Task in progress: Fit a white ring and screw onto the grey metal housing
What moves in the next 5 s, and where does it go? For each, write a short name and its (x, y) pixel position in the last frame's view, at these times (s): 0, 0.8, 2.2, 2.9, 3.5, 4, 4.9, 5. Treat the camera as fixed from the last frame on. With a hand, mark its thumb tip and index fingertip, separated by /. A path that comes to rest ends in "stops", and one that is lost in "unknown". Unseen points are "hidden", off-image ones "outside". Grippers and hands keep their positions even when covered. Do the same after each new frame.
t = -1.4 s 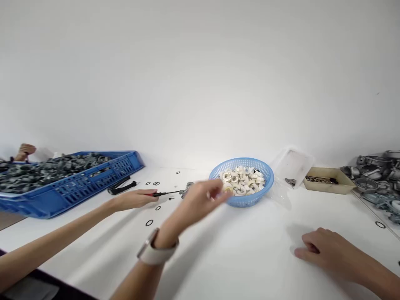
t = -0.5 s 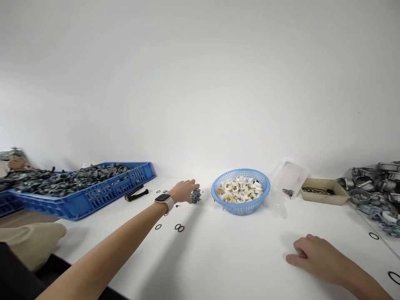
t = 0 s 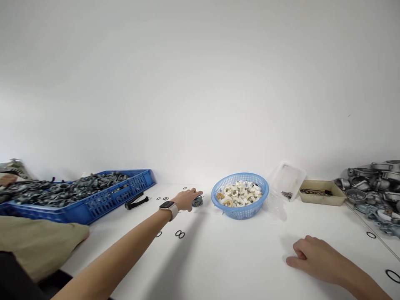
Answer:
grey metal housing: (197, 201) (199, 199) (284, 233) (274, 253) (273, 253) (275, 257) (267, 258) (266, 259)
left hand: (197, 202)/(199, 195) (201, 199)/(201, 193) (277, 241)/(279, 221) (262, 278)/(269, 236) (268, 286)/(260, 256) (274, 289)/(272, 252) (272, 287)/(273, 250) (270, 283)/(273, 251)
right hand: (291, 257)/(307, 261) (293, 257)/(308, 262) (289, 243)/(278, 226) (274, 275)/(274, 253) (277, 236)/(271, 233) (284, 225)/(279, 233) (241, 196)/(244, 195) (241, 197)/(243, 194)

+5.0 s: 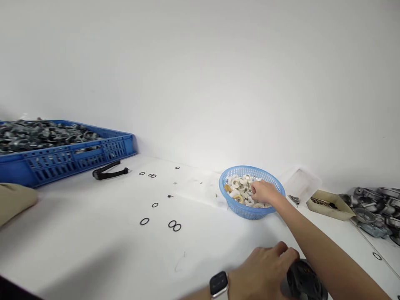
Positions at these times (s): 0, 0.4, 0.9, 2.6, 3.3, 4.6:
white plastic ring: hidden hidden (279, 207) (302, 273) (305, 274) (301, 270)
left hand: outside/(297, 266) outside/(296, 265) outside/(297, 261) (314, 299)/(304, 268) outside/(305, 269) (305, 279)/(300, 270)
right hand: (250, 195)/(252, 192) (252, 195)/(254, 192) (284, 206)/(281, 202) (294, 203)/(296, 200) (293, 204)/(297, 203) (308, 256)/(312, 264)

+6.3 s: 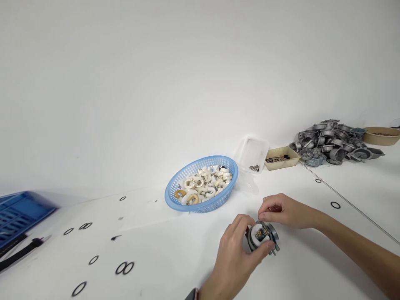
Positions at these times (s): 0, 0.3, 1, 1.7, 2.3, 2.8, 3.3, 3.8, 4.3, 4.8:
grey metal housing: (262, 238) (262, 238) (262, 238) (261, 237) (261, 237) (262, 237) (262, 237) (262, 237) (262, 237) (303, 164)
white plastic ring: (258, 234) (258, 234) (259, 234) (258, 233) (258, 233) (258, 234) (259, 234) (258, 234) (260, 235) (303, 162)
left hand: (264, 240)/(257, 237) (264, 240)/(256, 236) (266, 240)/(256, 235) (263, 240)/(255, 235) (264, 239)/(254, 235) (263, 239)/(255, 234) (263, 239)/(256, 234) (264, 238)/(257, 234) (244, 230)/(244, 224) (244, 233)/(244, 226)
right hand: (259, 217)/(262, 224) (260, 226)/(259, 227) (268, 241)/(255, 226) (267, 239)/(258, 231) (268, 240)/(264, 234) (269, 239)/(263, 234) (269, 238)/(263, 234) (273, 238)/(268, 236) (269, 263)/(247, 227) (297, 167)/(296, 156)

